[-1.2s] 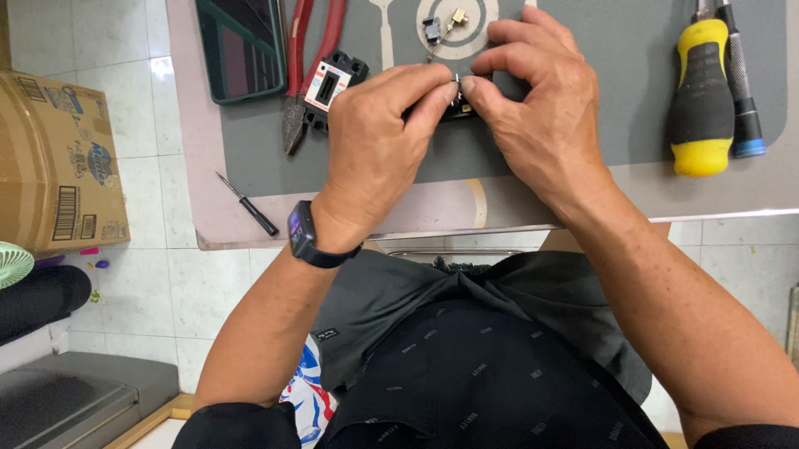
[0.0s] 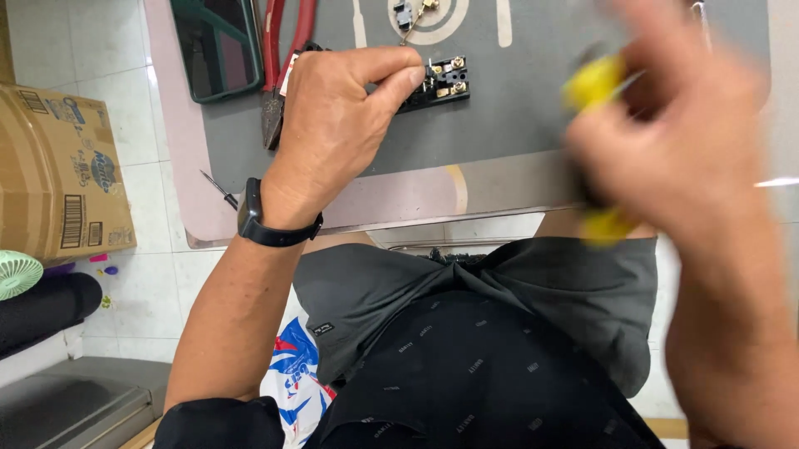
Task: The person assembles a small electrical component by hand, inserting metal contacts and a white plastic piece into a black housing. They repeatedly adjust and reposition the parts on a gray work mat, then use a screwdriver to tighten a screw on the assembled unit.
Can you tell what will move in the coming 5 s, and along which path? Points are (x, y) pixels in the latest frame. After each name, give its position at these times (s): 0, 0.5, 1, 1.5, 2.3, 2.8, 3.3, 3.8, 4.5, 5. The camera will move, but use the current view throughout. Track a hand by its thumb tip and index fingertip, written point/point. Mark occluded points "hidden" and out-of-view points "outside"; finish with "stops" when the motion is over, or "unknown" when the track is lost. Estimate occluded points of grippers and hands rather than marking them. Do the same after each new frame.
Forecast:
large yellow and black screwdriver: (597, 131) (498, 200) (486, 207) (629, 52) (582, 66) stops
black switch cover with white label: (295, 72) (295, 72) (295, 72) (295, 72) (295, 72) (287, 101) outside (487, 43) stops
small thin black screwdriver: (225, 195) (225, 195) (225, 195) (225, 195) (225, 195) (225, 195) (225, 195) (225, 195) (225, 195) (336, 157)
black switch base with metal contacts: (434, 85) (430, 85) (429, 86) (429, 83) (404, 89) (416, 87) (427, 86) (418, 93) (441, 99) (455, 103)
left hand: (410, 70)/(378, 104) (413, 70)/(410, 93) (407, 69)/(381, 104) (402, 71)/(383, 102) (383, 91)/(391, 87) (406, 100)/(416, 91) (397, 85)/(409, 78) (387, 76)/(381, 102) (421, 114)/(421, 96) (483, 202)/(438, 74)
right hand: (594, 112)/(593, 28) (471, 172)/(470, 97) (472, 181)/(466, 105) outside outside (303, 110)/(262, 85) outside (623, 15)/outside (268, 181)/(231, 165) (179, 265)/(180, 188)

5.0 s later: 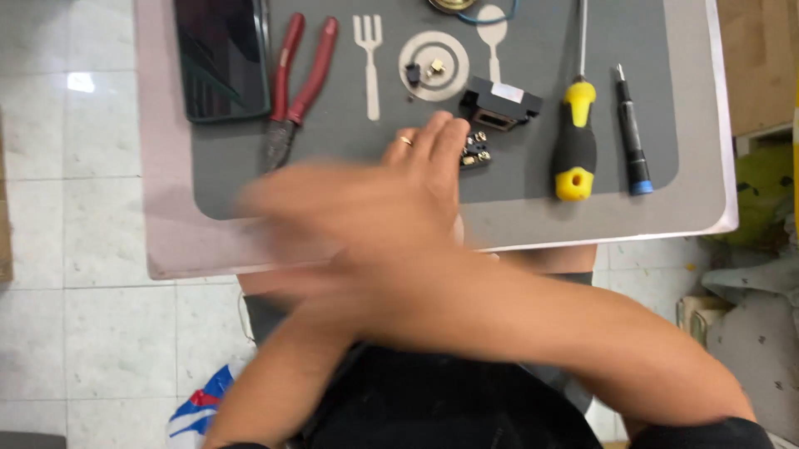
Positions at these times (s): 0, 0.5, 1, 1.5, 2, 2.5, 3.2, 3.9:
small thin black screwdriver: (370, 196) (550, 151) (509, 168) (503, 168) (503, 170) (532, 191) (541, 180) (528, 175)
black switch base with metal contacts: (473, 151) (491, 153) (492, 166) (490, 168) (491, 168) (489, 168) (490, 167) (478, 163)
left hand: (491, 239)/(461, 125) (471, 137)/(488, 137) (468, 148)/(487, 158) (465, 148)/(477, 164) (469, 151)/(483, 164) (473, 155)/(481, 164) (468, 152)/(477, 165) (470, 176)/(499, 131)
right hand: (245, 287)/(251, 205) (557, 170)/(550, 143) (519, 171)/(515, 166) (511, 172)/(508, 161) (506, 170)/(502, 168) (507, 161)/(501, 163) (506, 157)/(510, 173) (493, 157)/(500, 172)

